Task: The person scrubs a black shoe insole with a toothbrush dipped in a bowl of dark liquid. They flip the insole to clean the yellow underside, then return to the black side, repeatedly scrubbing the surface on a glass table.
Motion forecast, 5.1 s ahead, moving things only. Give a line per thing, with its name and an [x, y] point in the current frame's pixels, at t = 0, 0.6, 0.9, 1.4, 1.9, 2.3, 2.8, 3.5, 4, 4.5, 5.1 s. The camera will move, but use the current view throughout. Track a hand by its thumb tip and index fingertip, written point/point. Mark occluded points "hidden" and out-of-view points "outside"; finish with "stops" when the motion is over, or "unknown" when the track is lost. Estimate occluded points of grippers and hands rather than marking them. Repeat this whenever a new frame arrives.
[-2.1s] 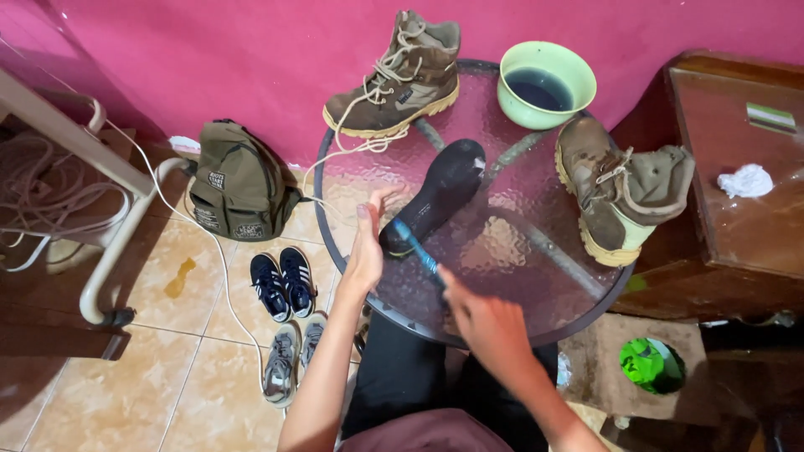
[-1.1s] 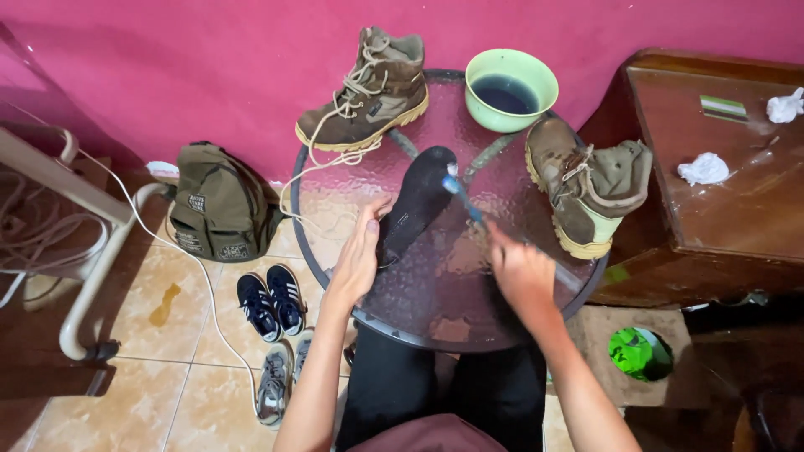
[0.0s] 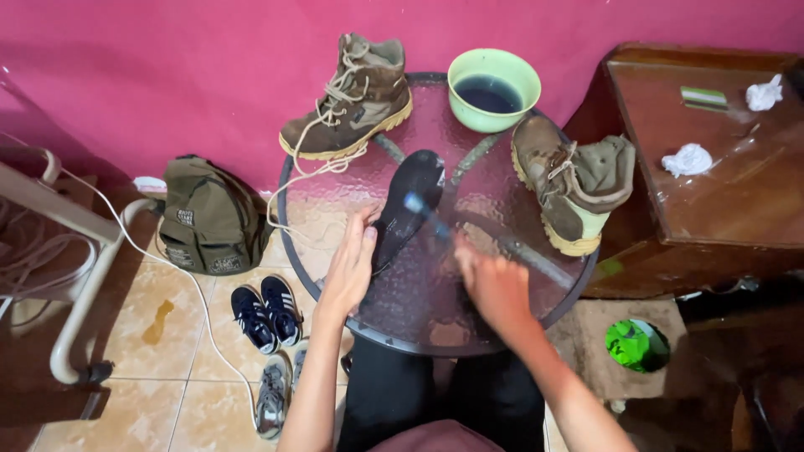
black shoe insole: [406, 208] [403, 207] [401, 205] [403, 207] [404, 207] [407, 204] [407, 204] [407, 211] [403, 170] [406, 170] [406, 179]
blue toothbrush: [438, 225] [437, 201] [415, 233] [437, 191] [445, 173] [412, 235] [412, 251] [452, 183] [425, 186] [408, 207] [434, 189]
left hand: [369, 225]/[379, 206] [367, 226]/[377, 207] [366, 223]/[373, 204] [368, 225]/[369, 201] [388, 231]/[381, 210] [385, 229]/[377, 204] [395, 246]/[382, 206] [409, 264]/[392, 215] [387, 196]/[382, 164] [375, 170]/[389, 156] [373, 154]/[370, 167]
right hand: [452, 257]/[465, 267] [453, 222]/[467, 231] [435, 273]/[427, 245] [448, 218]/[447, 217] [455, 195]/[454, 185] [438, 266]/[432, 250] [441, 291]/[429, 262] [469, 204]/[470, 181] [452, 211]/[438, 192] [427, 229]/[416, 217] [453, 214]/[443, 193]

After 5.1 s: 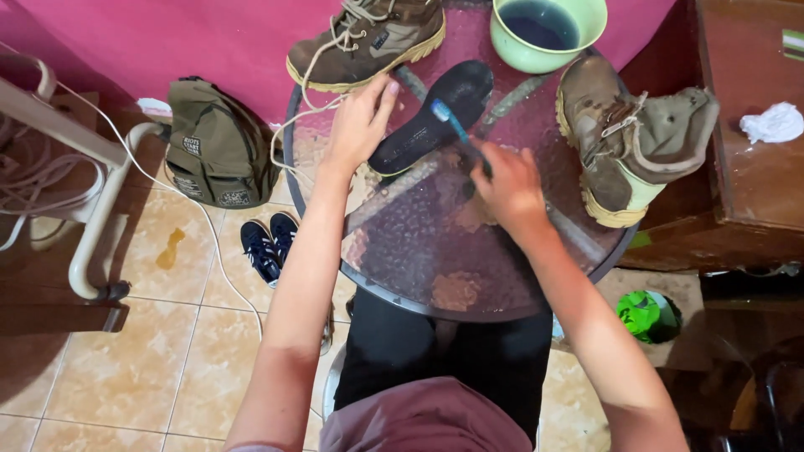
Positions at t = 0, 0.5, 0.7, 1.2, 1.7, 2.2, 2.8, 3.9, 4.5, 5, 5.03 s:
blue toothbrush: [462, 134] [416, 180] [432, 156] [419, 175] [410, 186] [453, 147] [425, 193] [409, 199] [446, 160] [425, 194] [416, 201]
left hand: [397, 86]/[391, 102] [390, 85]/[417, 101] [387, 85]/[416, 103] [388, 84]/[417, 102] [389, 88]/[415, 87] [387, 87]/[418, 95] [390, 91]/[419, 97] [380, 79]/[418, 95] [376, 76]/[416, 99] [392, 85]/[416, 98] [398, 89]/[416, 99]
right hand: [480, 165]/[472, 139] [439, 197]/[421, 181] [453, 182]/[441, 164] [440, 198]/[423, 176] [432, 200]/[415, 187] [473, 175]/[465, 152] [451, 212]/[437, 197] [436, 220]/[420, 210] [462, 186]/[454, 173] [449, 214]/[436, 201] [448, 212]/[434, 200]

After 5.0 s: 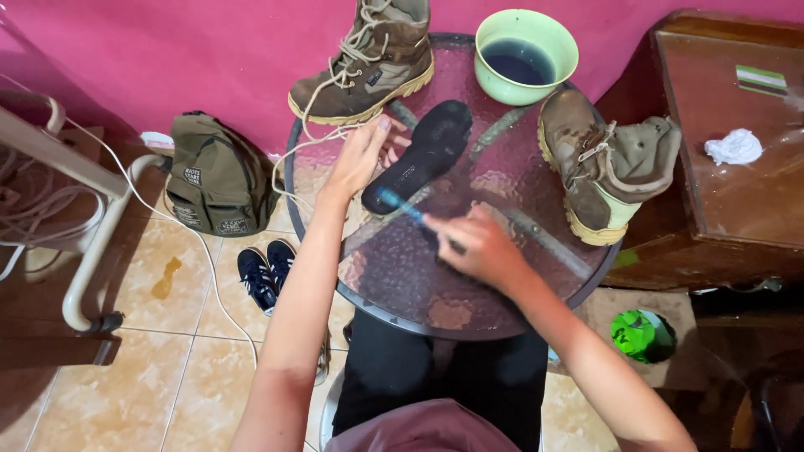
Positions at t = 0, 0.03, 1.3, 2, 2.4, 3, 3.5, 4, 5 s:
black shoe insole: [420, 158] [419, 160] [423, 166] [419, 175] [421, 175] [418, 176] stops
blue toothbrush: [418, 217] [410, 224] [434, 208] [444, 210] [486, 185] [459, 197] [472, 165] [443, 172] [465, 154]
left hand: [386, 119]/[408, 130] [391, 122]/[408, 131] [414, 154]/[420, 144] [413, 169]/[424, 149] [411, 168]/[421, 152] [407, 147]/[410, 143] [400, 138]/[405, 136] [399, 134]/[401, 134] [411, 153]/[402, 150]
right hand: [442, 236]/[429, 224] [441, 234]/[427, 222] [455, 232]/[452, 220] [468, 230]/[456, 216] [499, 208]/[496, 195] [476, 222]/[467, 201] [477, 189]/[472, 175] [462, 197]/[449, 178] [478, 182]/[472, 161]

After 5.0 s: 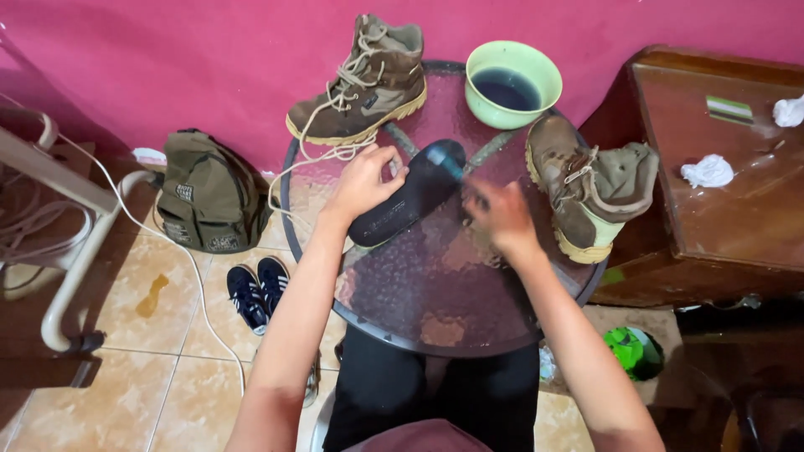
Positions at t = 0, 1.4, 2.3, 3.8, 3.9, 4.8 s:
blue toothbrush: [459, 176] [479, 191] [476, 211] [467, 181] [475, 174] [480, 181]
right hand: [471, 203]/[465, 183] [488, 214]/[484, 198] [486, 234]/[485, 220] [479, 206]/[473, 188] [484, 198]/[477, 179] [491, 204]/[485, 186]

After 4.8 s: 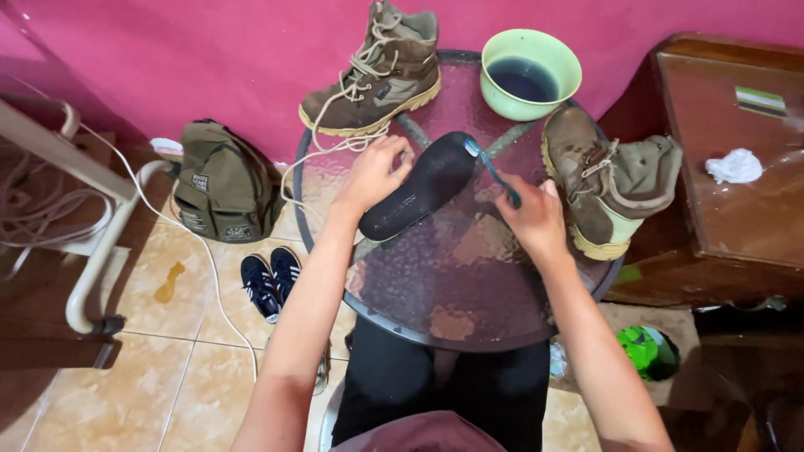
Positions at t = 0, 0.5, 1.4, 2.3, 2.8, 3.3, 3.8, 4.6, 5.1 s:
blue toothbrush: [492, 172] [444, 208] [447, 232] [427, 236] [403, 242] [479, 166] [477, 154] [483, 206] [433, 256]
left hand: [415, 159]/[410, 161] [413, 157]/[410, 157] [412, 157]/[409, 155] [411, 149]/[406, 155] [402, 134]/[404, 154] [413, 150]/[409, 150] [414, 146]/[409, 143] [414, 156]/[411, 155] [416, 158]/[412, 155]
right hand: [504, 196]/[498, 177] [465, 231]/[452, 219] [464, 261]/[454, 247] [443, 260]/[429, 244] [425, 263]/[412, 248] [486, 185]/[476, 169] [486, 170]/[478, 155] [492, 230]/[488, 213] [450, 276]/[439, 262]

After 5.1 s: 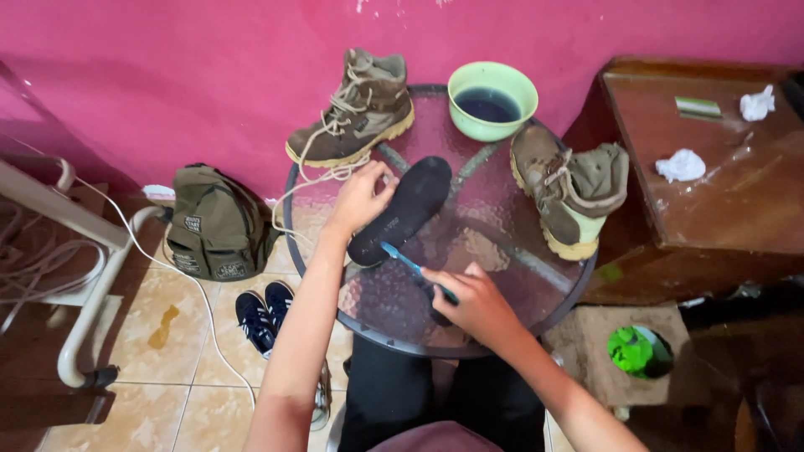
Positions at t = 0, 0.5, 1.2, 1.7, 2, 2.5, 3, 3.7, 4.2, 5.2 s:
blue toothbrush: [418, 271] [434, 209] [408, 258] [398, 268] [396, 263] [429, 251] [400, 289] [398, 254] [400, 265] [449, 197]
left hand: [396, 183]/[392, 181] [394, 180]/[392, 180] [392, 179]/[392, 179] [394, 167]/[391, 191] [394, 168]/[392, 192] [403, 200]/[397, 189] [402, 199]/[398, 189] [397, 194]/[399, 184] stops
right hand: [436, 289]/[424, 277] [446, 227]/[434, 213] [428, 279]/[411, 266] [418, 286]/[401, 275] [416, 282]/[400, 268] [444, 274]/[433, 260] [423, 309]/[410, 297] [419, 273]/[403, 263] [420, 283]/[406, 271] [462, 218]/[455, 205]

